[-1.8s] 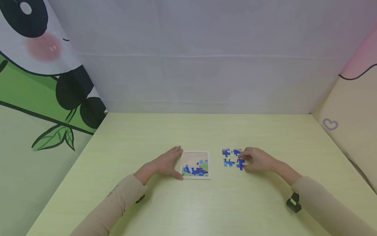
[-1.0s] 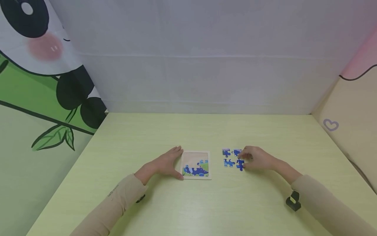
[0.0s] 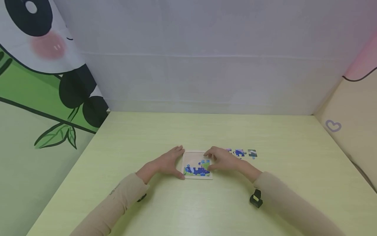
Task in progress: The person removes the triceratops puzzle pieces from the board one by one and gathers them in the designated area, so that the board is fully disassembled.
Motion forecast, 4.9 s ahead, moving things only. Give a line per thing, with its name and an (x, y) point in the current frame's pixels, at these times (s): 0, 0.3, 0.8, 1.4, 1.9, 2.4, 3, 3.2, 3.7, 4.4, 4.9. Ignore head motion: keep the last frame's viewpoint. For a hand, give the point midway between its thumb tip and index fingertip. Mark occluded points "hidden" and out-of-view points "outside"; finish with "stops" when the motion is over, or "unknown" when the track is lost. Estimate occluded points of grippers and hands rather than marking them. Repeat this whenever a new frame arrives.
light blue and green puzzle piece: (205, 164) (205, 164) (205, 164) (206, 163) (206, 163) (206, 162) (223, 159) (231, 159) (250, 163) (256, 164) (256, 164)
right hand: (200, 162) (198, 165) (199, 164) (200, 164) (200, 164) (201, 162) (219, 159) (227, 159) (244, 164) (251, 164) (251, 164)

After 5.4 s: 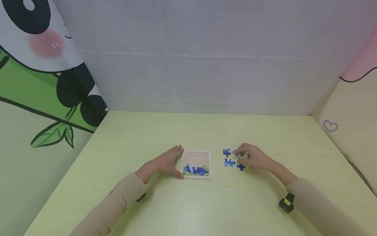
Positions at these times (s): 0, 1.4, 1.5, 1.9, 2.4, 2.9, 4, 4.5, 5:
blue and green corner puzzle piece: (187, 170) (186, 172) (186, 172) (186, 171) (186, 171) (190, 169) (230, 176) stops
right hand: (231, 157) (182, 171) (182, 171) (182, 170) (182, 167) (186, 164) (224, 170) stops

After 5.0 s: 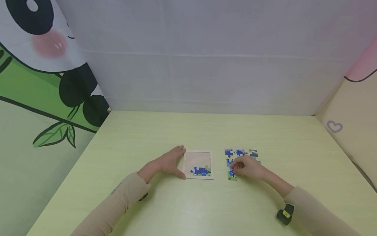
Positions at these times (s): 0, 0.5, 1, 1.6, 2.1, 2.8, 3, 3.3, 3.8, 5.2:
dark blue edge puzzle piece: (198, 171) (198, 171) (198, 171) (198, 171) (197, 171) (197, 171) (197, 171) (197, 171) (197, 171) (232, 165)
right hand: (227, 170) (227, 168) (219, 159) (197, 167) (193, 170) (193, 170) (193, 171) (193, 170) (194, 169) (228, 164)

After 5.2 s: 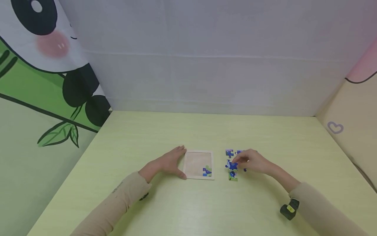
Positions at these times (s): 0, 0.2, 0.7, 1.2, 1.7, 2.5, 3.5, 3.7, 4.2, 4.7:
dark blue edge puzzle piece: (233, 166) (241, 170) (248, 176) stops
right hand: (229, 164) (237, 167) (243, 172) (243, 174) (242, 173) (238, 168) (202, 170) stops

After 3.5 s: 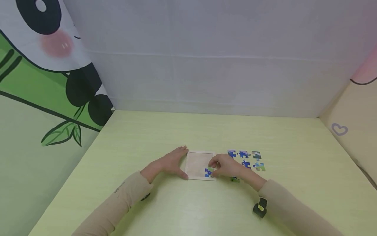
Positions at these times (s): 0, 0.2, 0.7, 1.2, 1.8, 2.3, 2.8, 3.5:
blue and green corner puzzle piece: (209, 172) (209, 173) (209, 172) (209, 172) (220, 166) (247, 165) (263, 176) (264, 178)
right hand: (204, 171) (205, 171) (205, 171) (205, 169) (216, 161) (243, 162) (258, 171) (258, 174)

